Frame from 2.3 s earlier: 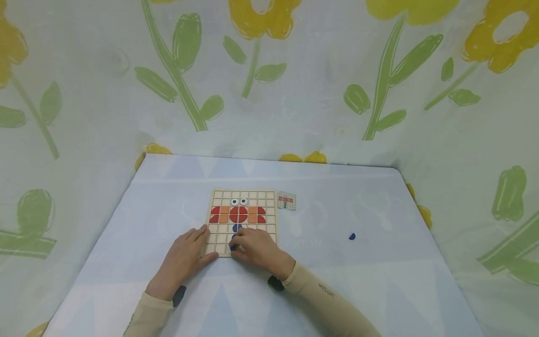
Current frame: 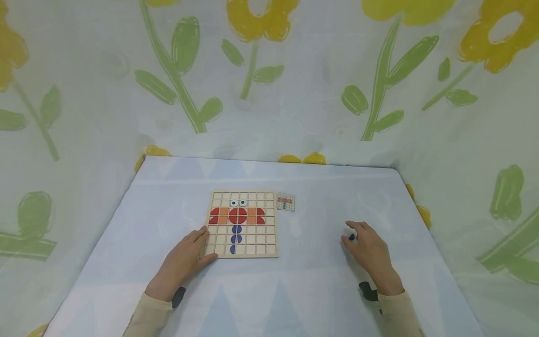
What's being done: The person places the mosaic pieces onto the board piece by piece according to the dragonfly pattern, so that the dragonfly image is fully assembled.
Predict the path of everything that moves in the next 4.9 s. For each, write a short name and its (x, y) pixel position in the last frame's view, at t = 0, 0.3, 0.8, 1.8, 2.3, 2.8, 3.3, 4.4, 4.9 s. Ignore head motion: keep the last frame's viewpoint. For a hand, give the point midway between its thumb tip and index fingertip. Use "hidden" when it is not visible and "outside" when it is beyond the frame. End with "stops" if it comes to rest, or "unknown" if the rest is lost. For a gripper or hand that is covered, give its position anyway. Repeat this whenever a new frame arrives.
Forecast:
blue semicircle mosaic piece: (352, 237) (352, 237) (351, 236) (347, 233) (316, 226) (287, 231) (267, 236) (237, 245) (237, 247)
right hand: (344, 231) (353, 235) (351, 239) (346, 237) (314, 230) (283, 236) (263, 239) (232, 251) (232, 250)

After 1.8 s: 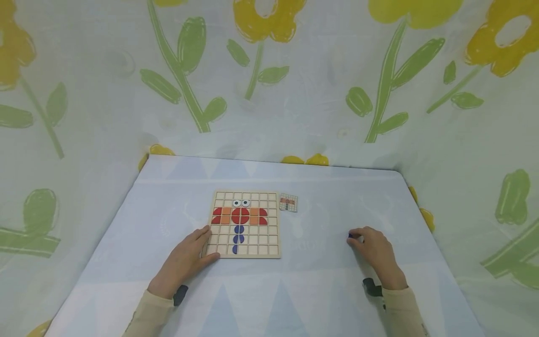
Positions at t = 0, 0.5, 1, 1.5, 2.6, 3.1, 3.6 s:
blue semicircle mosaic piece: (350, 235) (319, 228) (289, 232) (270, 237) (240, 245) stops
right hand: (348, 239) (317, 232) (286, 237) (265, 239) (235, 251) stops

